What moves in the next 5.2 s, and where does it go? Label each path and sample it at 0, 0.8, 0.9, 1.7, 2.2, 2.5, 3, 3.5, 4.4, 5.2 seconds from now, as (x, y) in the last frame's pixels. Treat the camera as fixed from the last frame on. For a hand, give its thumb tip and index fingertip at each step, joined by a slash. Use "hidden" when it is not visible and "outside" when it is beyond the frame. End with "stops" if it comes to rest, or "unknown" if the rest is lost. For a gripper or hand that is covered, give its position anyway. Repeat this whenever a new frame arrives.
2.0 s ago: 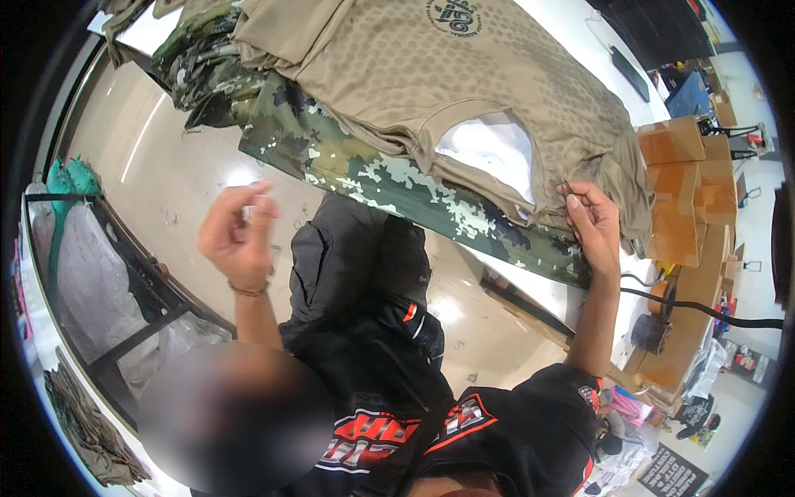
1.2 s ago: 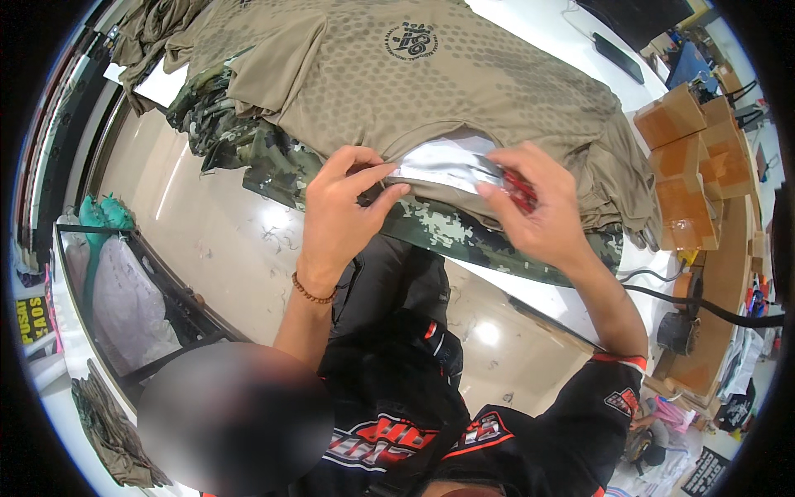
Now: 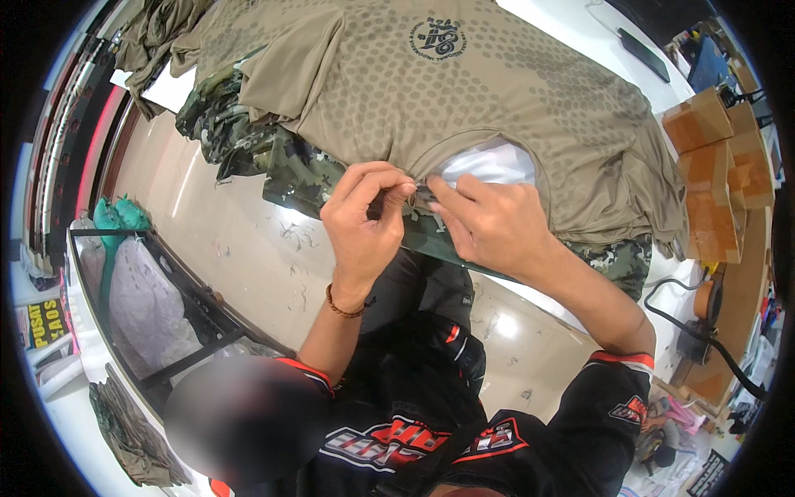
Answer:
red-handled thread snips: (426, 193) (556, 204) (552, 199) (499, 208) (495, 210) (501, 208) (498, 205) (534, 206) (592, 209) (572, 220)
tan T-shirt with black and red logos: (447, 93) (461, 93) (460, 90) (470, 89) (474, 87) (477, 86) (478, 84) (486, 85) stops
left hand: (405, 180)/(400, 178) (486, 232)/(500, 215) (486, 232)/(500, 215) (466, 187)/(469, 188) (469, 189)/(469, 188) (468, 189)/(466, 188) (464, 188)/(466, 186) (199, 179)/(186, 179) (536, 192)/(539, 189) (546, 187)/(533, 184)
right hand: (444, 212)/(437, 184) (535, 203)/(537, 175) (534, 203)/(535, 174) (507, 229)/(507, 201) (504, 228)/(503, 202) (505, 224)/(504, 198) (505, 219)/(501, 198) (615, 170)/(605, 149) (577, 205)/(574, 188) (559, 222)/(561, 204)

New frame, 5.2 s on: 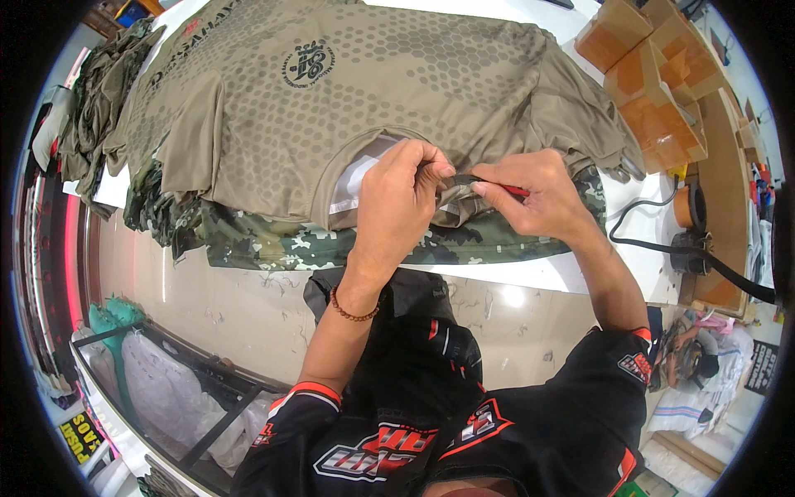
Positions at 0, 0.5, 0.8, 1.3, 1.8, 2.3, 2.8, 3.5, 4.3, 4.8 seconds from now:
red-handled thread snips: (494, 185) (483, 186) (476, 186) (483, 192) (527, 142) (533, 150) (529, 153) (524, 153) (562, 139) (582, 123)
tan T-shirt with black and red logos: (363, 87) (345, 90) (349, 87) (341, 88) (350, 84) (355, 78) (361, 78) (347, 85) stops
left hand: (452, 163)/(439, 166) (195, 233)/(193, 220) (333, 194)/(314, 186) (259, 159)/(277, 156) (267, 165)/(286, 151) (292, 165)/(299, 166) (294, 168)/(300, 170) (283, 170)/(291, 172) (281, 173)/(296, 176) (299, 171)/(291, 169)
right hand: (480, 193)/(477, 174) (473, 158)/(477, 147) (435, 195)/(462, 172) (470, 195)/(478, 176) (515, 126)/(509, 117) (532, 133)/(514, 117) (535, 132)/(515, 119) (524, 126)/(503, 122) (503, 142)/(523, 130) (535, 114)/(543, 109)

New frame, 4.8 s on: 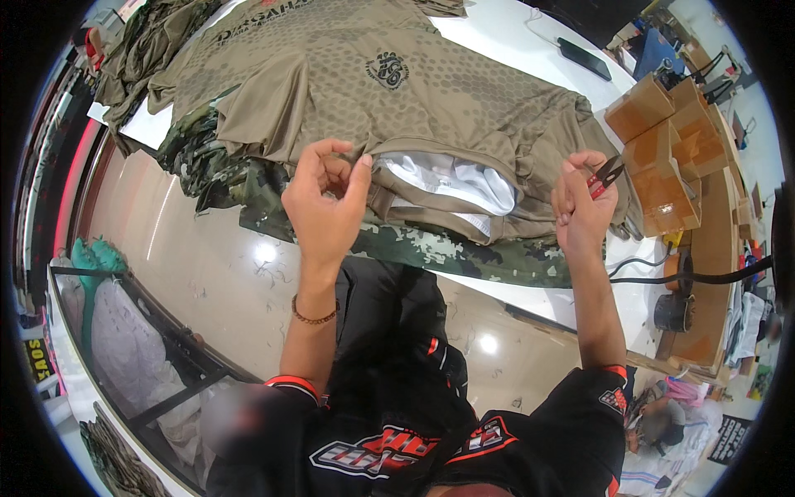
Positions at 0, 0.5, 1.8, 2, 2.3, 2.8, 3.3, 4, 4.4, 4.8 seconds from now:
red-handled thread snips: (602, 179) hidden (419, 192) (415, 192) (444, 200) (458, 216) (463, 211) (458, 212) (471, 192) (491, 59)
tan T-shirt with black and red logos: (422, 99) (418, 101) (416, 108) (416, 108) (420, 104) (413, 106) (417, 100) (425, 100) (418, 106) (398, 80)
left hand: (364, 160)/(356, 157) (419, 190)/(420, 178) (405, 173)/(397, 171) (404, 172)/(397, 172) (325, 169)/(327, 173) (226, 251)/(219, 238) outside (347, 415)/(334, 413) (383, 351)/(385, 321) (390, 217)/(388, 200)
right hand: (566, 165)/(574, 162) (474, 170)/(456, 181) (423, 206)/(440, 196) (420, 205)/(436, 199) (425, 203)/(442, 193) (431, 218)/(436, 196) (440, 213)/(440, 187) (452, 216)/(445, 194) (453, 195)/(450, 183) (479, 58)/(486, 51)

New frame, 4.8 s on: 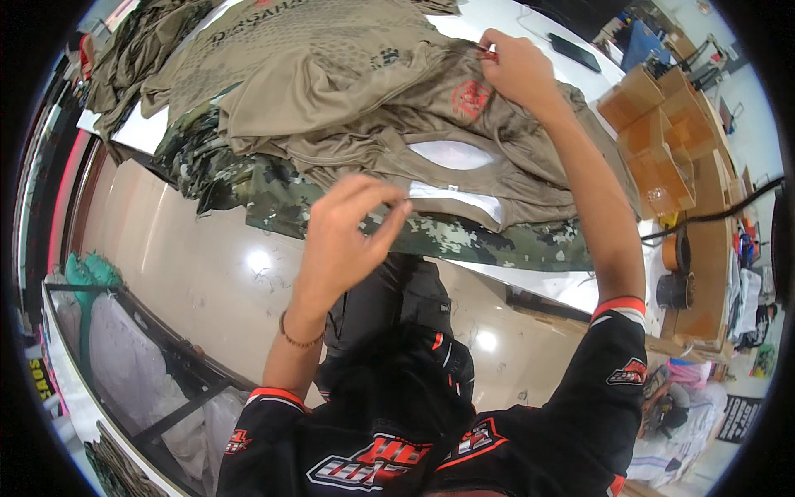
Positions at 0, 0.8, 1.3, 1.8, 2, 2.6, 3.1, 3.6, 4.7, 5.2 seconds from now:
red-handled thread snips: (489, 55) (566, 146) (537, 184) (514, 182) (530, 179) (536, 180) (539, 185) (537, 182) (531, 198) (537, 191)
tan T-shirt with white lining: (404, 155) (380, 158) (386, 159) (385, 154) (429, 132) (403, 152) (413, 133) (421, 130) (416, 130) (421, 119)
left hand: (403, 209)/(401, 191) (508, 185)/(495, 167) (494, 165)/(492, 159) (496, 162)/(495, 157) (455, 182)/(453, 176) (488, 198)/(483, 180) (459, 258)/(476, 260) (404, 170)/(414, 152) (386, 176)/(372, 174) (340, 128)/(350, 125)
right hand: (478, 54)/(484, 47) (545, 140)/(539, 140) (518, 180)/(527, 181) (510, 188)/(522, 191) (522, 179)/(528, 186) (522, 176)/(530, 179) (520, 184)/(528, 178) (516, 182)/(523, 169) (516, 193)/(525, 180) (523, 186)/(525, 174)

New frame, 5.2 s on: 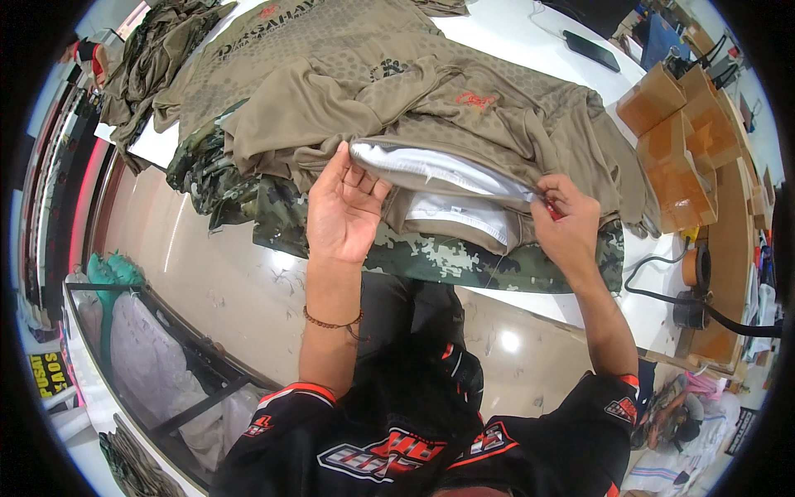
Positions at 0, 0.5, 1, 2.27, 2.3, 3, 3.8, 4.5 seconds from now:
red-handled thread snips: (549, 206) (580, 172) (568, 178) (568, 213) (565, 215) (506, 217) (429, 196) (459, 205)
tan T-shirt with white lining: (422, 134) (432, 139) (441, 142) (433, 151) (432, 151) (431, 152) (423, 152) (401, 151)
left hand: (339, 147)/(350, 143) (355, 168)/(364, 167) (396, 177)/(375, 154) (428, 209)/(437, 185) (427, 207)/(439, 184) (425, 194)/(425, 184) (404, 182)/(400, 181) (263, 194)/(245, 168)
right hand: (535, 201)/(537, 187) (566, 174)/(568, 168) (546, 180)/(543, 175) (547, 196)/(554, 183) (547, 199)/(555, 185) (480, 225)/(491, 197) (424, 210)/(442, 197) (426, 207)/(435, 177)

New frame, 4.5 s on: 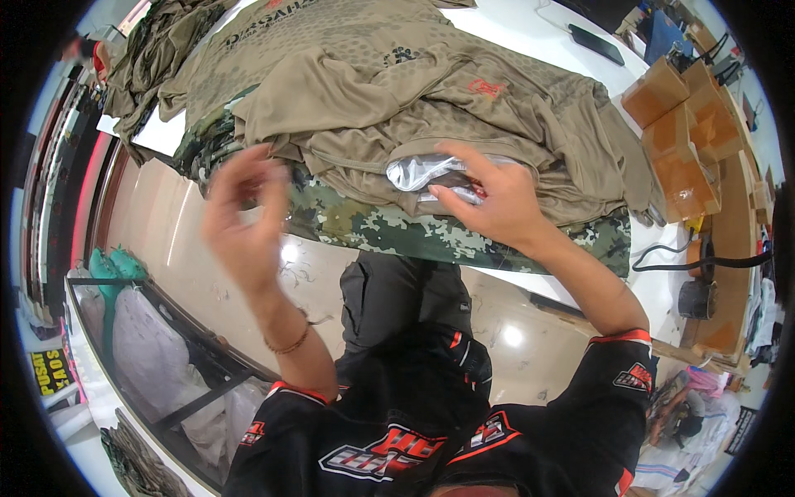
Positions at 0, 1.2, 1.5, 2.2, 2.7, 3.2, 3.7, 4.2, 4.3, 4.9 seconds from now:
red-handled thread snips: (472, 188) (511, 140) (553, 106) (559, 116) (588, 115) (576, 120) (578, 128) (579, 131) (579, 135) (574, 137)
tan T-shirt with white lining: (416, 134) (435, 109) (443, 103) (460, 104) (469, 97) (468, 99) (485, 103) (465, 105) stops
left hand: (277, 173)/(260, 147) (373, 113)/(380, 111) (396, 103)/(397, 103) (421, 116)/(414, 98) (408, 104)/(407, 101) (392, 92)/(385, 91) (482, 151)/(470, 112) (526, 189)/(532, 183) (526, 191)/(532, 186) (523, 176)/(530, 162)
right hand: (440, 189)/(449, 160) (504, 149)/(510, 129) (535, 109)/(535, 107) (535, 128)/(545, 122) (570, 119)/(572, 106) (568, 117)/(556, 111) (559, 127)/(549, 113) (566, 123)/(551, 110) (570, 126)/(555, 113) (562, 125)/(550, 119)

